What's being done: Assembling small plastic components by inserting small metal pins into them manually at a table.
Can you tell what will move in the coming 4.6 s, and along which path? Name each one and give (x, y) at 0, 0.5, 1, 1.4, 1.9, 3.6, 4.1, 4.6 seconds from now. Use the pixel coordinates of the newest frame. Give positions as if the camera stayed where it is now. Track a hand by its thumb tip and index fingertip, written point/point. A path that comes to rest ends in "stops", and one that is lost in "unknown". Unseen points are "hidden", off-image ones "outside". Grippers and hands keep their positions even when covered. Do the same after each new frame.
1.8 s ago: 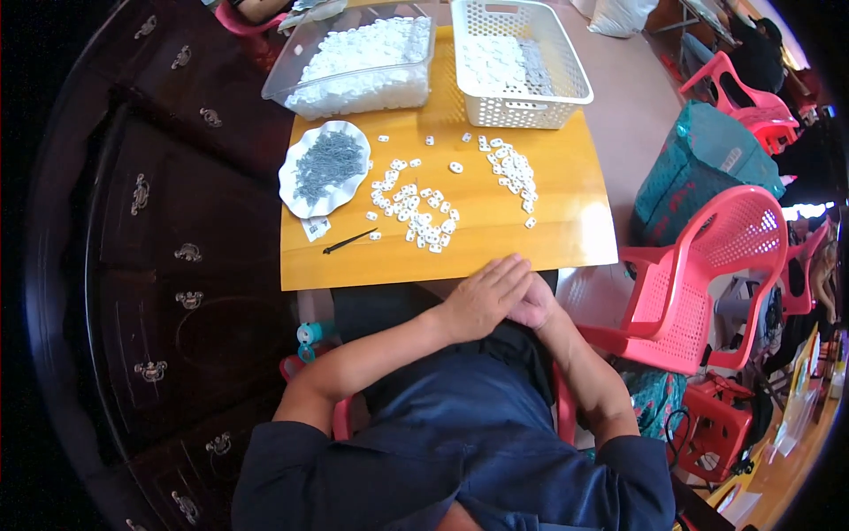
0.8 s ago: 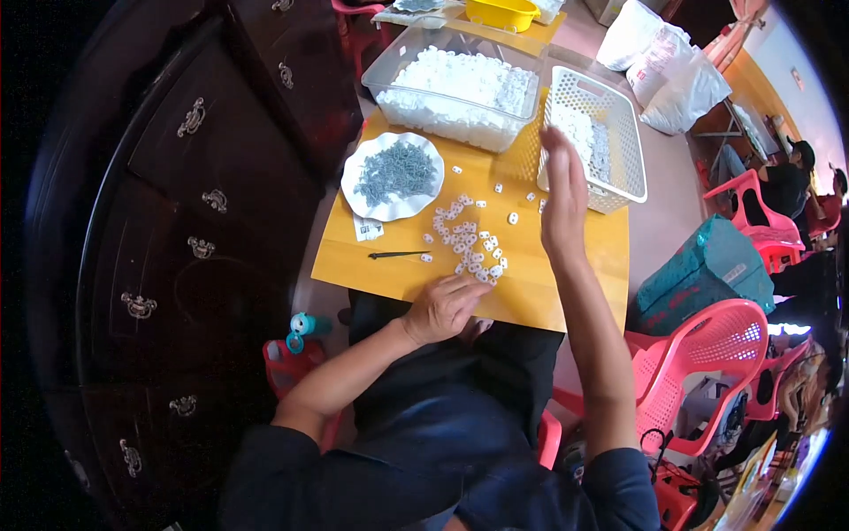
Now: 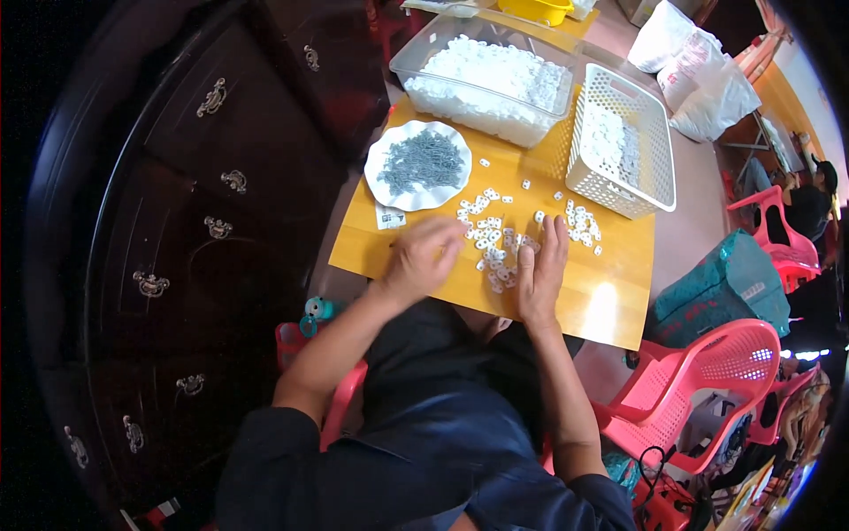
left hand: (456, 240)/(462, 227) (420, 183)/(424, 171) (423, 179)/(422, 176) (422, 175)/(419, 172) (426, 181)/(429, 173) (530, 225)/(535, 225) (486, 206)/(491, 198) (436, 174)/(440, 160)
right hand: (527, 248)/(549, 220) (507, 267)/(511, 240) (527, 269)/(534, 248) (532, 268)/(539, 255) (537, 267)/(542, 256) (544, 269)/(547, 257) (565, 267)/(569, 251) (563, 275)/(569, 259)

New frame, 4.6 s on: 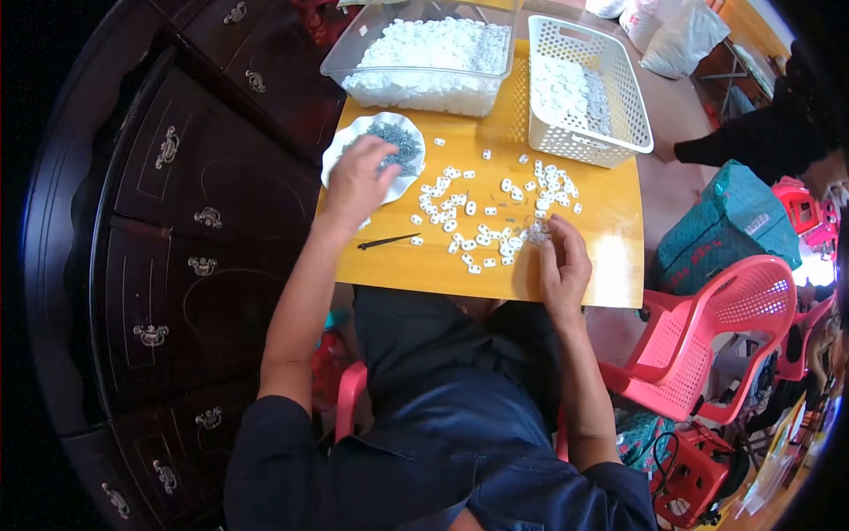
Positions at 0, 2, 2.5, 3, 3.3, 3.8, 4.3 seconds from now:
small white two-hole plastic piece: hidden hidden hidden (559, 187) (579, 196) (498, 297) (481, 330)
left hand: (394, 165)/(394, 151) (460, 212)/(458, 206) (471, 281)/(473, 276) (471, 296)/(476, 296) (473, 296)/(475, 295) (474, 301)/(478, 296) (483, 320)/(485, 319)
right hand: (547, 242)/(550, 224) (548, 234)/(552, 232) (567, 189)/(569, 184) (563, 187)/(567, 188) (581, 202)/(586, 204) (503, 301)/(499, 294) (493, 322)/(488, 327)

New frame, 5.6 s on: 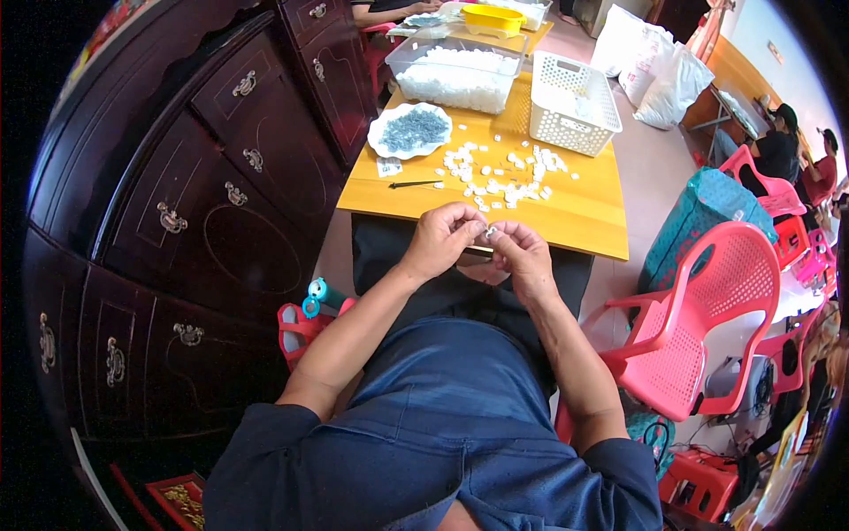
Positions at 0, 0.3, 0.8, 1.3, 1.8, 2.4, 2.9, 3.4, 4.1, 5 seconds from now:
small white two-hole plastic piece: hidden hidden hidden hidden hidden (478, 218) (482, 221) (483, 222) (484, 223) (457, 203)
left hand: (481, 224)/(483, 226) (481, 227)/(482, 227) (480, 222)/(485, 216) (478, 187)/(475, 182) (470, 189)/(469, 180) (478, 225)/(483, 211) (478, 228)/(485, 214) (478, 230)/(485, 216) (479, 229)/(485, 216) (472, 166)/(471, 161)

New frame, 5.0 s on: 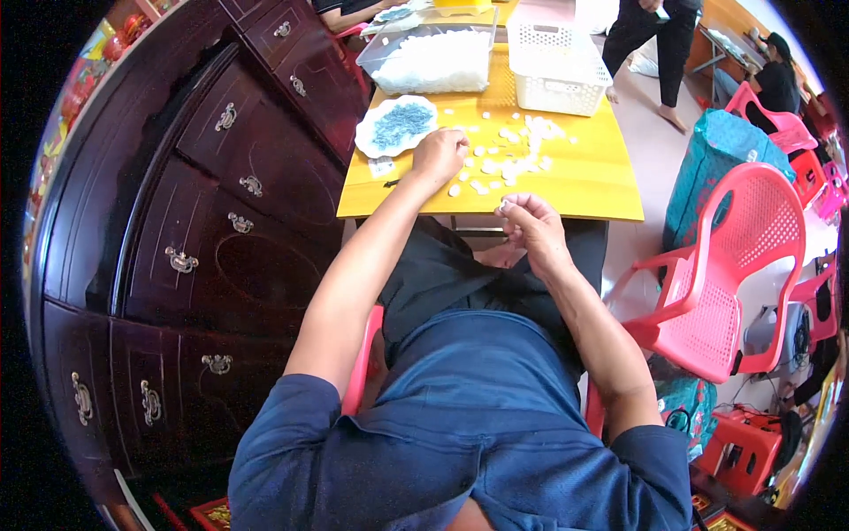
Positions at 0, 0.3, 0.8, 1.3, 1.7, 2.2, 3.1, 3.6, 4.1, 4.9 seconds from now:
small white two-hole plastic piece: (504, 204) (501, 206) (505, 211) (498, 238) (504, 235) (511, 219) (511, 218) (512, 219) (520, 210) (510, 215)
small white two-hole plastic piece: (455, 191) (455, 191) (455, 191) (455, 191) (455, 191) (455, 191) (455, 191) (455, 191) (455, 192) (484, 205)
left hand: (466, 149)/(464, 144) (464, 144)/(465, 143) (475, 151)/(470, 149) (493, 226)/(490, 214) (497, 223)/(499, 213) (496, 211)/(495, 211) (500, 209)/(499, 209) (504, 211)/(502, 211) (451, 198)/(453, 184) (480, 207)/(485, 200)
right hand: (506, 204)/(503, 202) (504, 205)/(501, 202) (507, 207)/(503, 208) (501, 225)/(497, 235) (508, 222)/(502, 229) (514, 217)/(513, 215) (513, 216)/(513, 215) (513, 218)/(514, 217) (523, 210)/(523, 206) (515, 215)/(514, 210)

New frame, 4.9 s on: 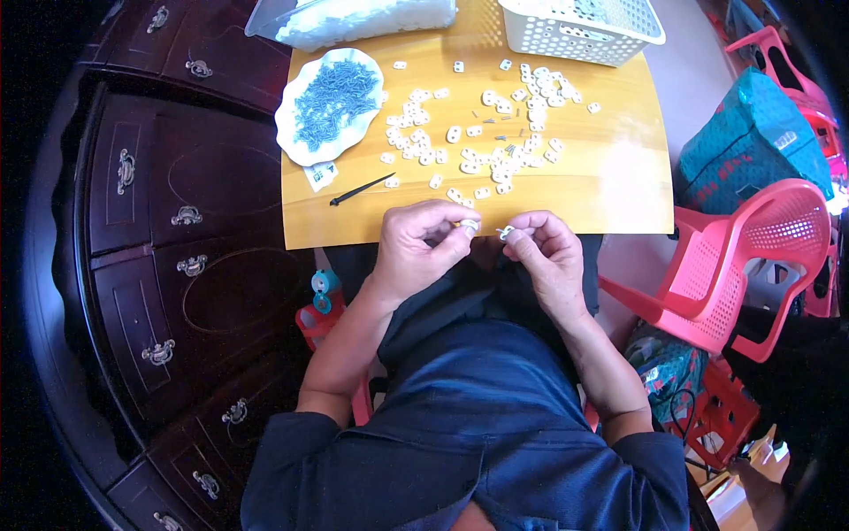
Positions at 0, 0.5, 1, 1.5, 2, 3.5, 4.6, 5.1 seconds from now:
small white two-hole plastic piece: (507, 232) (506, 234) (504, 236) (503, 239) (501, 244) (517, 237) (613, 176) (613, 176)
small white two-hole plastic piece: (470, 226) (484, 231) (488, 232) (493, 233) (500, 236) (516, 233) (612, 173) (612, 173)
small white two-hole plastic piece: (435, 181) (435, 181) (435, 181) (435, 181) (435, 181) (435, 181) (435, 181) (445, 235)
left hand: (464, 228)/(472, 217) (479, 235)/(486, 219) (481, 237)/(490, 220) (487, 238)/(498, 223) (491, 239)/(506, 222) (517, 238)/(525, 216) (428, 186)/(431, 175) (446, 245)/(446, 225)
right hand: (513, 233)/(511, 224) (512, 234)/(510, 227) (509, 238)/(508, 228) (508, 239)/(507, 231) (509, 237)/(504, 233) (528, 229)/(516, 232) (508, 237)/(507, 231) (478, 242)/(479, 234)

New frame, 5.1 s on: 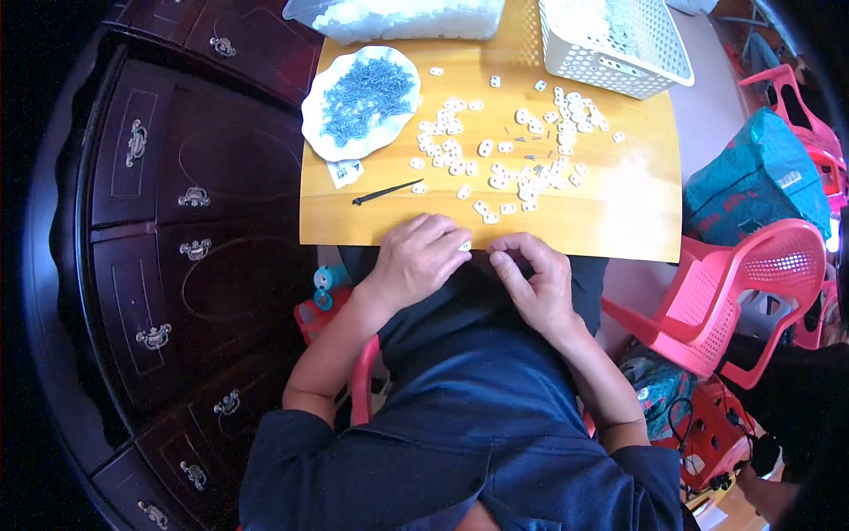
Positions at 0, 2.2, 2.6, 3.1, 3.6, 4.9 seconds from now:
left hand: (464, 256)/(467, 236) (534, 213)/(531, 205) (536, 212)/(532, 207) (529, 201)/(527, 197) (521, 208)/(516, 205) (509, 204)/(505, 203)
right hand: (497, 256)/(498, 248) (547, 208)/(546, 217) (544, 213)/(549, 213) (539, 205)/(545, 209) (533, 212)/(536, 214) (565, 148)/(567, 142)

